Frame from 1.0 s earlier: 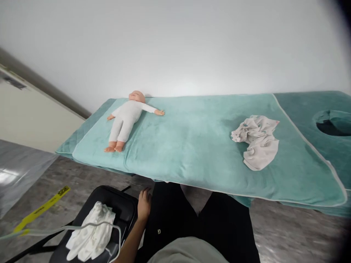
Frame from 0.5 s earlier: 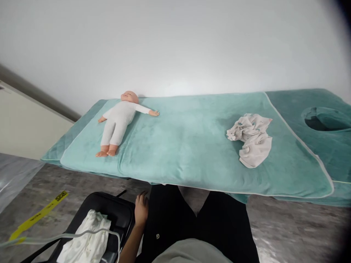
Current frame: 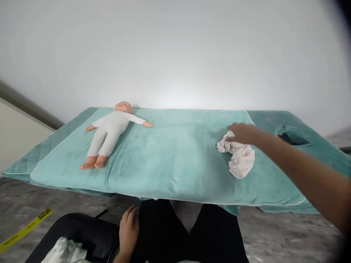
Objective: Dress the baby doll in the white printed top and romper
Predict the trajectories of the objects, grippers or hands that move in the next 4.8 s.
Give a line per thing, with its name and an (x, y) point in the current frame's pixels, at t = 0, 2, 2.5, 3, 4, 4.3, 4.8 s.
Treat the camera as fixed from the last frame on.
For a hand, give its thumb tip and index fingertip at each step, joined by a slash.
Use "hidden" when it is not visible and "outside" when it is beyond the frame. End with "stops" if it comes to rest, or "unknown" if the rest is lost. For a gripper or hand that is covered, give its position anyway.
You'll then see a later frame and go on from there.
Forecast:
white printed baby top: (242, 156) hidden (177, 167) (179, 165) (182, 162) (186, 146) (181, 153)
white printed baby romper: (223, 146) (243, 163) (244, 164) (246, 162) (248, 179) stops
left hand: (135, 216)/(138, 208) (236, 155)/(234, 153) (170, 140)/(178, 140) (167, 138)/(173, 137) (176, 138)/(177, 138) (175, 136)/(178, 126) (159, 118)/(164, 117)

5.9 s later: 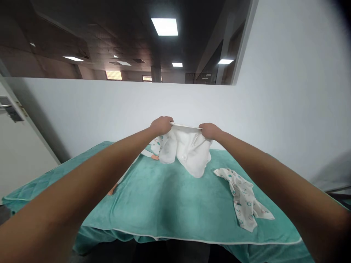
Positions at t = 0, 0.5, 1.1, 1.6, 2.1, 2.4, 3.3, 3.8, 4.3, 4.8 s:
white printed baby top: (185, 147) (182, 152) (179, 181) (181, 175) (181, 171) (181, 172) (179, 167) (179, 170) (179, 169) (181, 168)
left hand: (171, 126)/(172, 125) (159, 140)/(160, 138) (163, 164)/(160, 161) (165, 161)/(164, 160) (170, 164)/(172, 160) (178, 164)/(177, 160) (174, 160)/(173, 153) (175, 161)/(173, 157) (176, 165)/(173, 160) (177, 173)/(175, 168)
right hand: (203, 132)/(199, 131) (205, 142)/(204, 144) (202, 165)/(205, 166) (197, 162)/(197, 162) (192, 162)/(190, 157) (182, 165)/(185, 161) (182, 160)/(184, 151) (181, 162)/(182, 156) (180, 168)/(184, 162) (192, 181)/(188, 177)

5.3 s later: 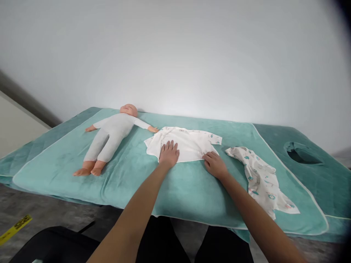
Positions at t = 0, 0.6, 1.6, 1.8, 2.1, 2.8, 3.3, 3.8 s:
white printed baby top: (184, 145) (185, 145) (179, 144) (179, 144) (179, 144) (173, 144) (174, 144) (179, 145)
left hand: (178, 151)/(176, 144) (178, 151)/(177, 144) (176, 150)/(177, 146) (169, 147)/(173, 141) (141, 144)/(138, 141) (137, 135)/(137, 133) (150, 141)/(148, 139) (152, 154)/(156, 147)
right hand: (205, 158)/(202, 158) (222, 134)/(222, 133) unknown

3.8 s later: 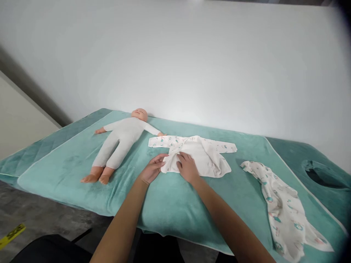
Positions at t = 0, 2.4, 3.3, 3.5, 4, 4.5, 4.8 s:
left hand: (165, 163)/(168, 156) (159, 156)/(160, 166) (168, 164)/(168, 170) (181, 169)/(184, 164) (184, 149)/(186, 145) (170, 141)/(168, 138) (173, 161)/(180, 153)

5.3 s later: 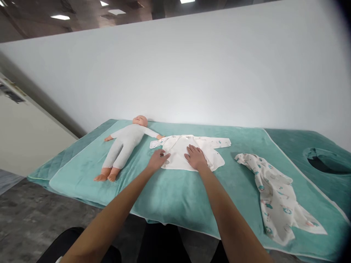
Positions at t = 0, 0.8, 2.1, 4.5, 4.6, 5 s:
baby doll with white cloth body: (129, 137) (129, 137) (129, 137) (128, 140) (133, 140) (172, 134)
white printed baby top: (188, 151) (188, 151) (189, 156) (213, 160) stops
left hand: (168, 156)/(166, 153) (163, 159)/(166, 153) (186, 143)/(186, 137) (118, 150)/(125, 151) (123, 149)/(130, 150) (161, 145)/(168, 142)
right hand: (186, 154)/(187, 147) (186, 154)/(187, 147) (188, 142)/(191, 137) (140, 127)/(139, 130) (145, 126)/(143, 128) (184, 116)/(181, 120)

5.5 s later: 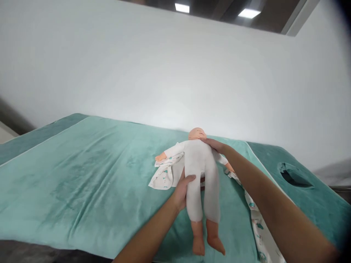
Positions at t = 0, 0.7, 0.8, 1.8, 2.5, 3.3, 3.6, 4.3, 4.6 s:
baby doll with white cloth body: (200, 161) (197, 164) (197, 164) (201, 169) (195, 166) (193, 167) (191, 167) (189, 164) (187, 162)
white printed baby top: (174, 170) (180, 170) (179, 171) (174, 169) (167, 169) (167, 171) (167, 169) (172, 170) (171, 165)
left hand: (196, 178)/(192, 164) (176, 170)/(180, 167) (177, 171)/(180, 167) (153, 152)/(154, 151) (166, 156)/(168, 155) (176, 145)/(178, 142) (178, 145)/(180, 140) (181, 145)/(182, 141) (181, 141)/(183, 138)
right hand: (201, 140)/(198, 141) (184, 151)/(181, 144) (176, 156)/(172, 151) (173, 153)/(174, 149) (170, 156)/(170, 150) (173, 149)/(175, 149) (187, 152)/(188, 149) (199, 157)/(195, 155) (196, 159)/(196, 156)

